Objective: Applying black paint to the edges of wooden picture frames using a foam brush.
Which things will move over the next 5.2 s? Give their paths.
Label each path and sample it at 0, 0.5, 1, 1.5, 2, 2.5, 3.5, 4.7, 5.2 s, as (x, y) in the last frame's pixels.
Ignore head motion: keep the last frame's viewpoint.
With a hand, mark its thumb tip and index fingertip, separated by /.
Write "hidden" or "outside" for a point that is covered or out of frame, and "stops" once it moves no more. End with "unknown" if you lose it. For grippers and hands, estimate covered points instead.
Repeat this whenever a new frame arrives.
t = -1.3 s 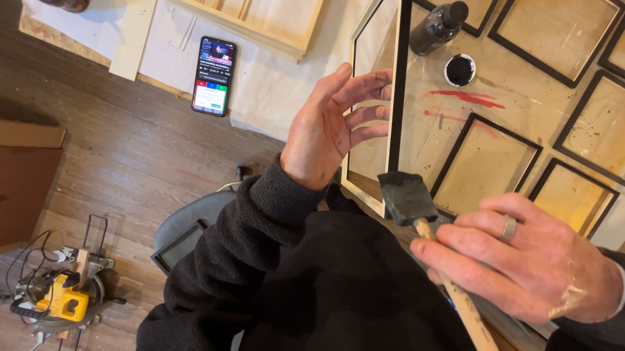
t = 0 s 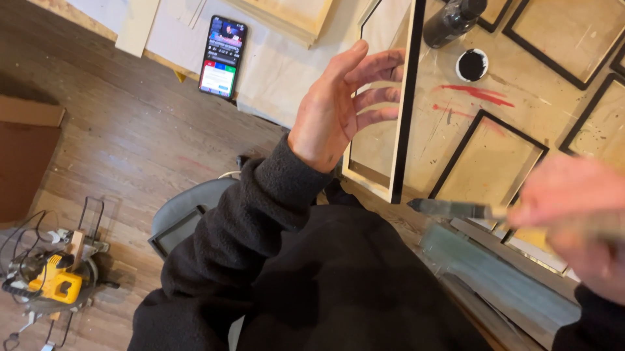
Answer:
wooden picture frame with black edges: (384, 90) (391, 100) (392, 117) (391, 109) (370, 109) (385, 123) (405, 133) (386, 142) (386, 142)
foam brush with wooden handle: (498, 214) (493, 126) (526, 66) (555, 12) (440, 93) (453, 109) (507, 144) hidden (490, 89)
left hand: (355, 45)/(403, 57) (365, 61)/(412, 74) (371, 88)/(414, 96) (368, 91)/(407, 95) (368, 74)/(398, 89) (395, 90)/(417, 104) (368, 84)/(367, 95) (298, 186)/(296, 183) (365, 141)/(367, 135)
right hand: (538, 237)/(520, 220) (487, 137)/(468, 136) unknown

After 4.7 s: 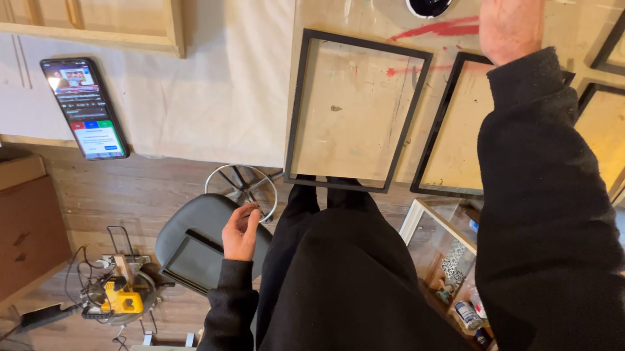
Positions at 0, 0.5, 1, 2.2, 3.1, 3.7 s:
foam brush with wooden handle: hidden outside (477, 3) (415, 195) stops
left hand: (257, 212)/(255, 204) (291, 176)/(290, 168) (284, 181)/(283, 172) (242, 238)/(240, 233) stops
right hand: outside/(503, 11) outside/(494, 6) outside/(497, 9) (416, 190)/(414, 189) stops

